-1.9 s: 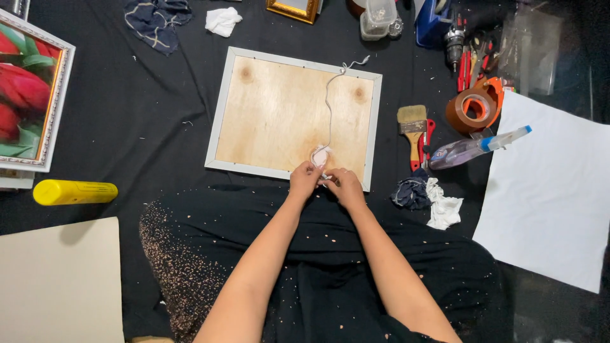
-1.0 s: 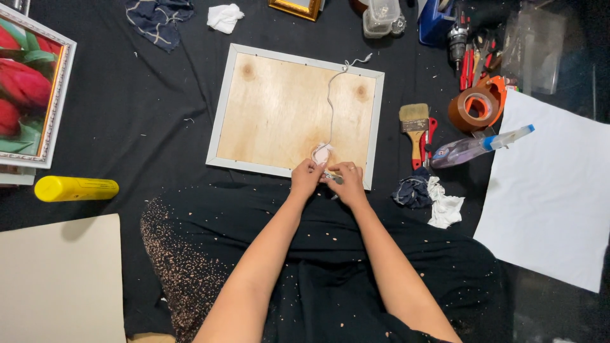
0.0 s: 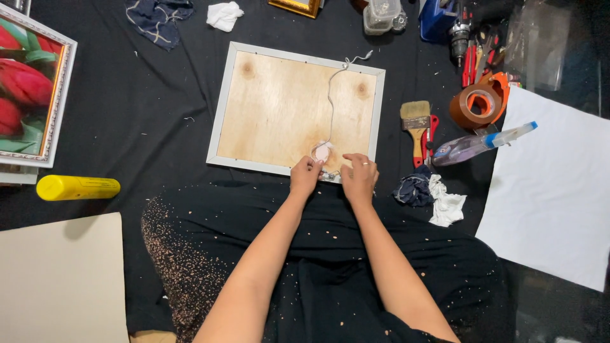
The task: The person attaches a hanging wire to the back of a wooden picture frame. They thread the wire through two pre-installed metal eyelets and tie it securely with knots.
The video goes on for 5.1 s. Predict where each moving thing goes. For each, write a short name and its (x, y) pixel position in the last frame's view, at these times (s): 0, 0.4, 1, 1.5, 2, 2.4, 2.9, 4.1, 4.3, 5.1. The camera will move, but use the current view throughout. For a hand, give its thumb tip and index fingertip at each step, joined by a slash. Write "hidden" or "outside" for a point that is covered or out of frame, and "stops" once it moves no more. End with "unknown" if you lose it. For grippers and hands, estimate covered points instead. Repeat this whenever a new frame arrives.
right hand: (343, 168)/(344, 159) (328, 176)/(330, 170) (332, 173)/(337, 176) (328, 171)/(330, 176) (378, 159)/(372, 172) (329, 174)/(331, 165) (326, 178)/(326, 166) (344, 162)/(338, 163) (350, 162)/(348, 166) (389, 153)/(379, 163)

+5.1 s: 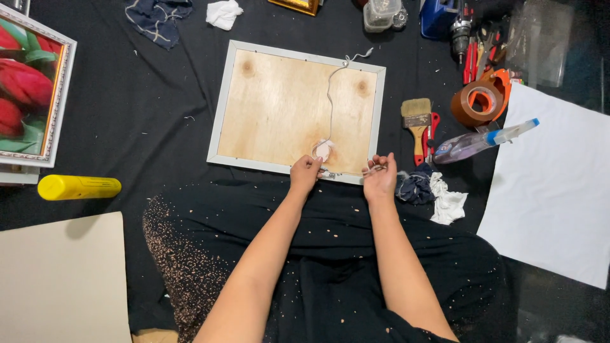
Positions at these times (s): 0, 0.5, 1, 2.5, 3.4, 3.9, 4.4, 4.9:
right hand: (391, 151)/(381, 162) (327, 194)/(316, 185) (336, 169)/(332, 162) (380, 151)/(371, 160) (334, 171)/(336, 168) (338, 163)/(338, 164) (361, 153)/(356, 159) (327, 179)/(328, 169)

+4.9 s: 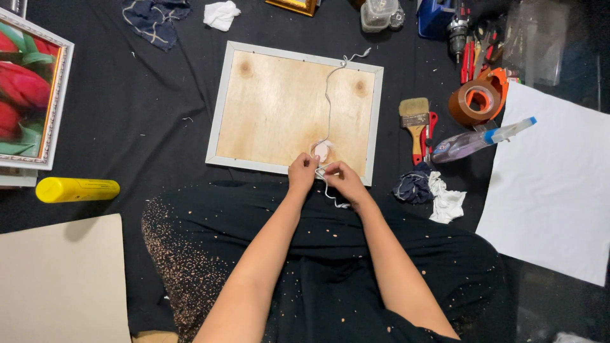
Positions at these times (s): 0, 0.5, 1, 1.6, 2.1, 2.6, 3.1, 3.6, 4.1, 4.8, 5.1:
right hand: (324, 179)/(325, 168) (329, 165)/(328, 164) (328, 180)/(331, 173) (329, 171)/(332, 170) (322, 175)/(326, 164) (330, 172)/(331, 159) (326, 167)/(326, 171) (366, 152)/(366, 169) (343, 162)/(344, 159) (315, 193)/(311, 192) (333, 171)/(328, 169)

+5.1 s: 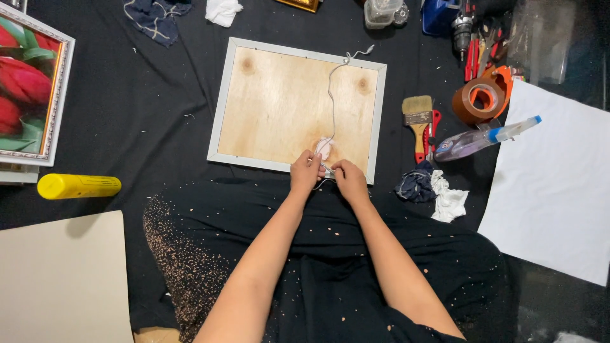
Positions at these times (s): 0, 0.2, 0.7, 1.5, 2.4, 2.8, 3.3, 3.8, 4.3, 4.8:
white hanging cord: (334, 135) (334, 135) (335, 136) (342, 135) (310, 156) (297, 174) (298, 185) (289, 196) (297, 172) (312, 152)
left hand: (320, 155)/(319, 160) (321, 156)/(319, 162) (328, 157)/(325, 164) (334, 162)/(332, 158) (311, 158)/(312, 162) (288, 157)/(281, 157) (292, 157)/(284, 152) (342, 234)/(336, 229) (308, 179)/(308, 178) (312, 171)/(317, 167)
right hand: (336, 170)/(331, 167) (329, 171)/(327, 161) (331, 166)/(334, 168) (342, 162)/(341, 167) (382, 165)/(374, 173) (348, 179)/(352, 179) (378, 175)/(376, 166) (356, 134)/(350, 124) (329, 156)/(329, 153) (327, 175)/(327, 173)

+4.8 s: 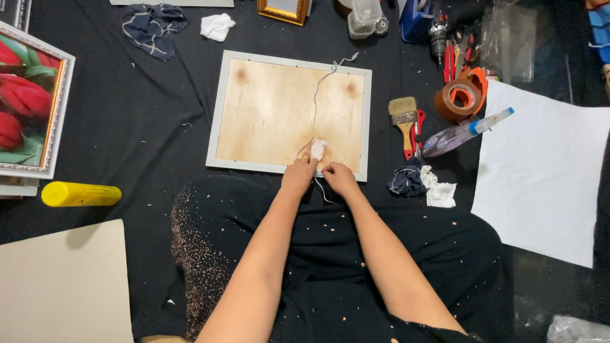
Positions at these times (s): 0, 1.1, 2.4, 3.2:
right hand: (323, 172)/(323, 171) (331, 147)/(334, 158) (320, 167)/(319, 163) (324, 157)/(327, 166)

